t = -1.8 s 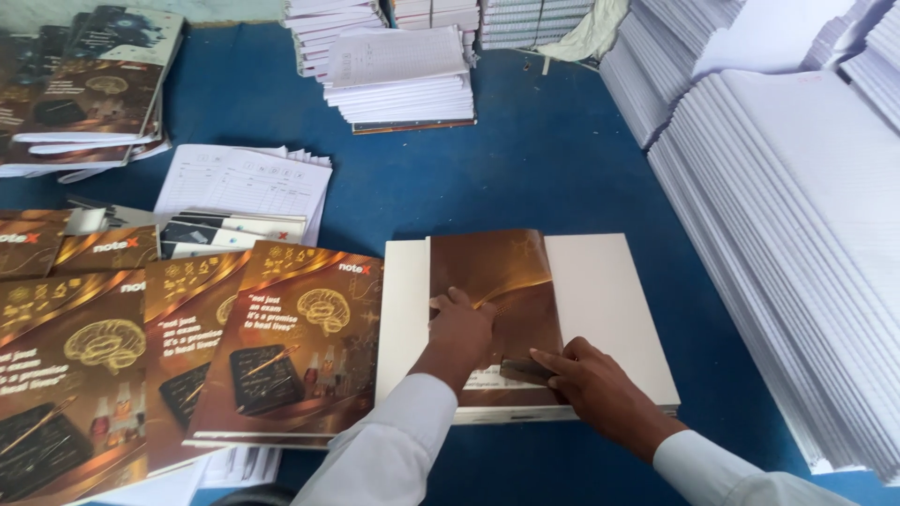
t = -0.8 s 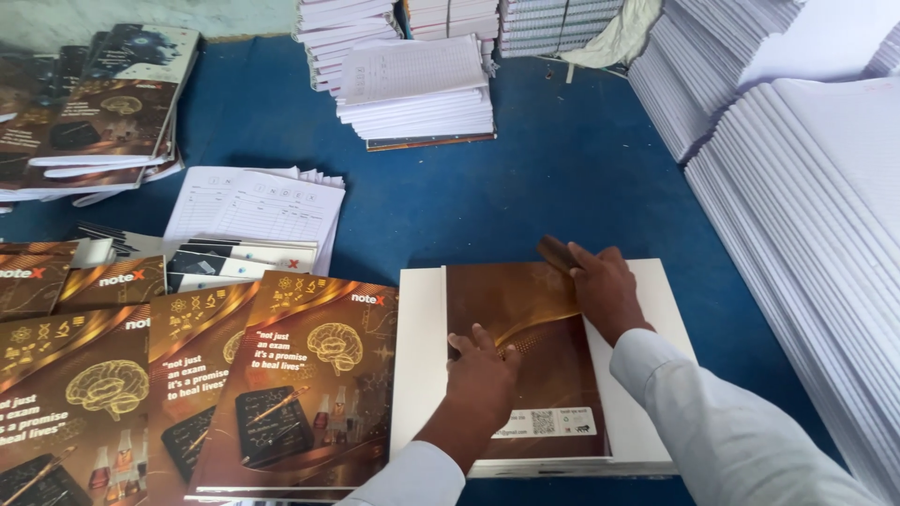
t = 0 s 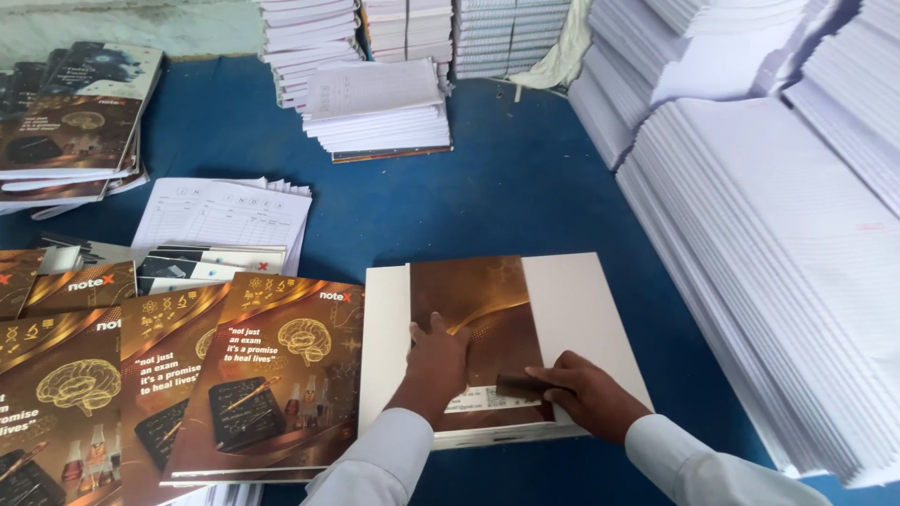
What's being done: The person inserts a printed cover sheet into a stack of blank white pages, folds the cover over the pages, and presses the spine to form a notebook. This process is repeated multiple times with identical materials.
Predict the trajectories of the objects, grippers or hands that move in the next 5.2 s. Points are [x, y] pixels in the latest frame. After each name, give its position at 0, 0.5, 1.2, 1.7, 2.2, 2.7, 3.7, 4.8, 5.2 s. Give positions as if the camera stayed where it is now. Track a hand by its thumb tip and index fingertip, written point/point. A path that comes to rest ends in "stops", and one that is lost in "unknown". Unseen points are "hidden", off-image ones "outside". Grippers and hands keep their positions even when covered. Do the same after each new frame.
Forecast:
brown wooden creasing block: [529, 387] [540, 450] [547, 460] stops
brown printed notebook cover with white inside: [477, 342] [476, 344] [470, 346] [433, 288] [297, 331] [284, 346] [268, 357] stops
brown printed notebook cover with white inside: [577, 323] [577, 323] [577, 323] [577, 323] [494, 345] [496, 351] stops
left hand: [459, 384]/[468, 332] [462, 373]/[469, 336] [563, 414]/[490, 343] [444, 356]/[430, 322] [235, 370]/[236, 333] [207, 397]/[196, 378] [372, 379]/[349, 370] [365, 375]/[367, 376] [367, 366]/[363, 371]
right hand: [548, 395]/[527, 372] [557, 449]/[544, 437] [553, 382]/[538, 376] [564, 375]/[568, 361] [590, 374]/[627, 372] [601, 378]/[640, 356] [567, 367]/[602, 347] [613, 350]/[641, 348] [613, 356]/[626, 364]

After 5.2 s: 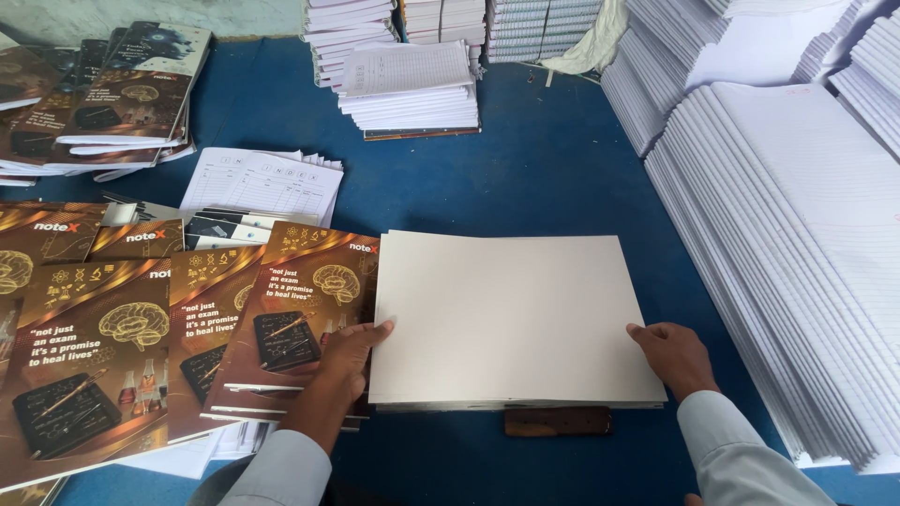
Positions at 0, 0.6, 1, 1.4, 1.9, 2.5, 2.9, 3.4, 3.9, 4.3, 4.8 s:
brown printed notebook cover with white inside: [510, 318] [520, 312] [535, 299] [534, 312] [537, 311] [552, 305] [541, 304] [522, 283] [505, 290] [495, 301] [490, 306]
brown printed notebook cover with white inside: hidden [422, 392] [440, 372] [394, 276] [396, 276] [400, 275] [580, 287] stops
left hand: [393, 322]/[389, 328] [388, 305]/[386, 328] [385, 320]/[379, 313] [402, 318]/[382, 302] [406, 315]/[387, 306] [419, 318]/[412, 307] [441, 315]/[433, 313] [438, 319]/[432, 321] [435, 315]/[429, 306] stops
right hand: [630, 328]/[643, 338] [637, 322]/[658, 326] [655, 311]/[671, 307] [663, 315]/[671, 304] [670, 312]/[672, 301] [688, 301]/[672, 269] [616, 252]/[601, 234] [514, 291]/[542, 245] [511, 291]/[521, 254] [489, 305]/[523, 258] [482, 311]/[514, 265]

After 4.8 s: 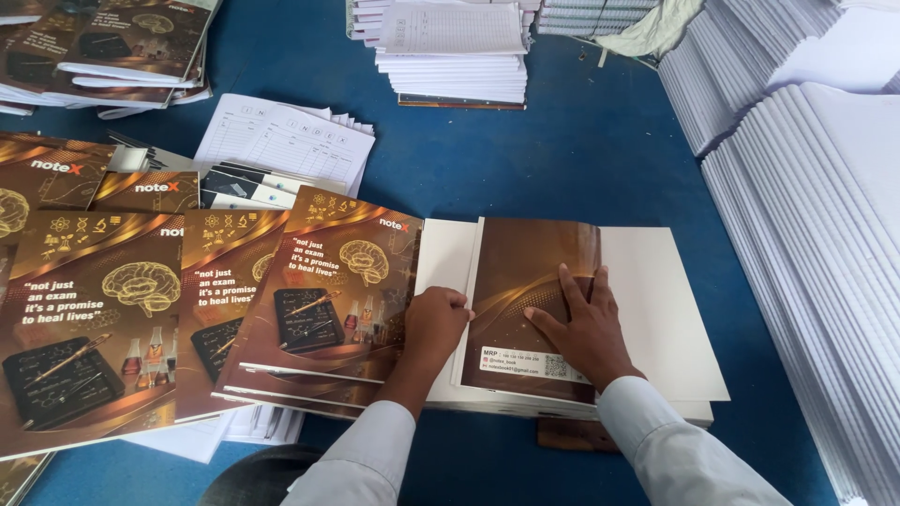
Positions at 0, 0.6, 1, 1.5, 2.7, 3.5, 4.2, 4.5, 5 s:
brown wooden creasing block: [579, 436] [579, 436] [579, 436] [579, 436] [577, 445] [566, 331] [571, 233] [571, 236] [578, 370]
left hand: [472, 311]/[464, 302] [470, 311]/[464, 300] [462, 310]/[465, 298] [476, 319]/[478, 315] [515, 362]/[519, 297] [518, 349]/[544, 313] [520, 351]/[545, 315] [515, 353]/[535, 304] [519, 356]/[515, 285]
right hand: [525, 313]/[562, 265] [522, 315]/[560, 268] [524, 316]/[561, 277] [528, 317]/[561, 278] [614, 454]/[605, 441] [597, 344]/[586, 312] [589, 244]/[588, 217] [593, 243]/[584, 218] [612, 381]/[590, 354]

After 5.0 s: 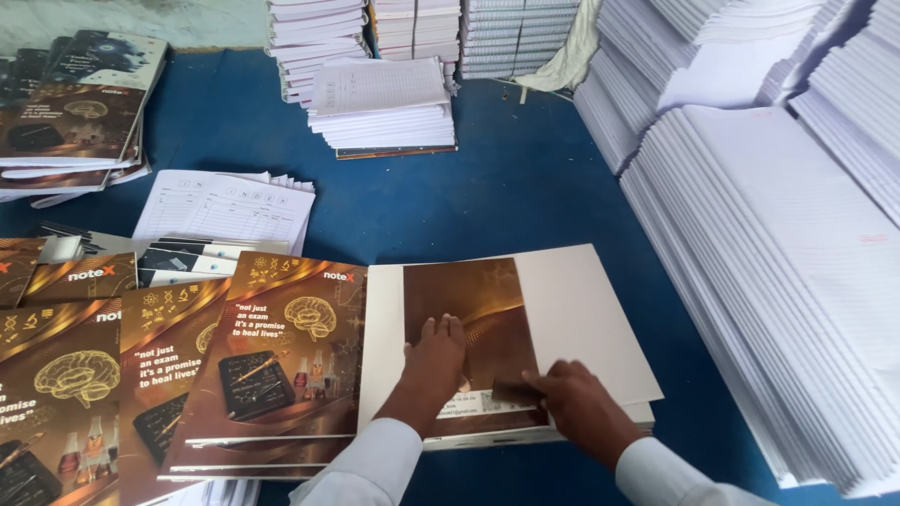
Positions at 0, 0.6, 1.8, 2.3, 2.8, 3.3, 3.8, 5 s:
brown wooden creasing block: [523, 391] [536, 478] [556, 492] stops
brown printed notebook cover with white inside: [471, 344] [467, 345] [442, 310] [350, 310] [274, 341] [291, 346] [272, 349] [272, 349]
brown printed notebook cover with white inside: [577, 320] [577, 320] [577, 320] [502, 341] [499, 339] [501, 340] [500, 334] [513, 313]
left hand: [464, 386]/[454, 318] [456, 387]/[457, 326] [496, 356]/[463, 306] [313, 342]/[307, 296] [203, 383]/[176, 336] [264, 360]/[233, 324] [368, 343]/[351, 334] [408, 356]/[401, 337]
right hand: [544, 398]/[525, 375] [553, 471]/[549, 471] [562, 344]/[532, 373] [578, 357]/[593, 352] [619, 367]/[655, 354] [629, 355]/[646, 353] [650, 347]/[642, 345] [525, 322]/[518, 316]

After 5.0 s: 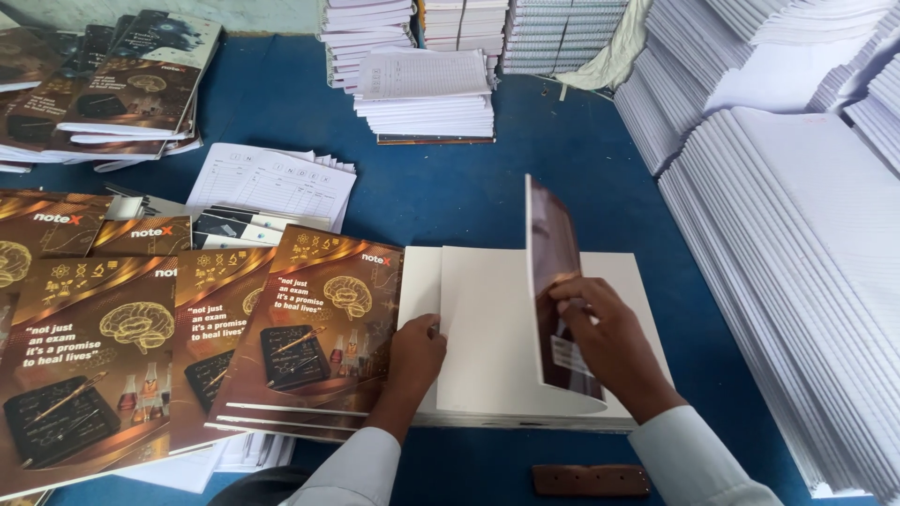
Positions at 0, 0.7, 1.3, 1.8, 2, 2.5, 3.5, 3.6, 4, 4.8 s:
brown wooden creasing block: [589, 481] [589, 481] [589, 481] [589, 481] [589, 481] [589, 481] [568, 482] [569, 485] [572, 484] [560, 354]
brown printed notebook cover with white inside: [553, 298] [509, 322] [504, 326] [501, 329] [502, 328] stops
left hand: [444, 335]/[437, 317] [433, 345]/[431, 347] [446, 334]/[441, 327] [440, 332]/[441, 325] [435, 330]/[441, 326] [445, 331]/[449, 306] [485, 344]/[504, 302] [489, 349]/[503, 316] [501, 372]/[506, 318] [501, 384]/[504, 323]
right hand: [566, 305]/[558, 300] [497, 339]/[533, 276] [487, 343]/[526, 283] [488, 343]/[523, 289] [482, 343]/[523, 292] [481, 343]/[527, 296] [582, 493]/[575, 468] [578, 483]/[579, 465] [586, 493]/[578, 470] [585, 362]/[563, 334]

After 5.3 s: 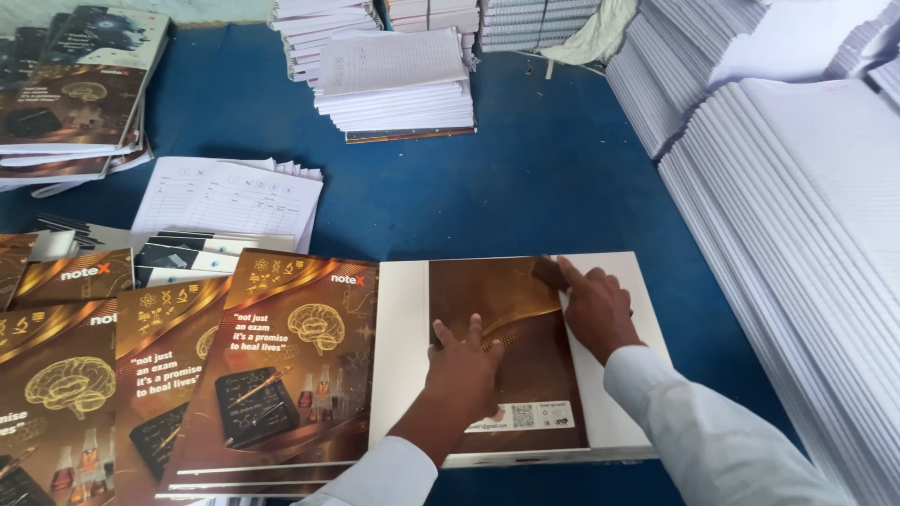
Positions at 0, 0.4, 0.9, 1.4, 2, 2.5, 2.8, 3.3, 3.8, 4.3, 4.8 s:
brown wooden creasing block: [554, 274] [552, 256] [551, 352] [568, 418] [584, 478] stops
brown printed notebook cover with white inside: [503, 353] [502, 353] [502, 351] [506, 354] [507, 353] [504, 348] [497, 335] [450, 318] [326, 315] [291, 355] [278, 357]
brown printed notebook cover with white inside: [630, 302] [630, 302] [630, 302] [630, 302] [630, 302] [630, 302] [630, 302] [630, 302] [517, 346] [513, 343] [518, 352]
left hand: [496, 419]/[498, 343] [495, 418]/[497, 348] [498, 417]/[497, 343] [498, 418]/[502, 341] [499, 418]/[501, 342] [497, 416]/[489, 342] [517, 377]/[498, 337] [517, 342]/[486, 328] [277, 320]/[270, 303] [230, 360]/[205, 334] [373, 362]/[352, 343]
right hand: [575, 288]/[560, 257] [567, 271]/[555, 239] [573, 368]/[549, 338] [599, 433]/[566, 397] [584, 446]/[585, 442] [571, 408]/[573, 418] [575, 411]/[564, 389] [535, 403]/[522, 379] [615, 377]/[651, 372] [623, 375]/[656, 374] [651, 371]/[678, 364]

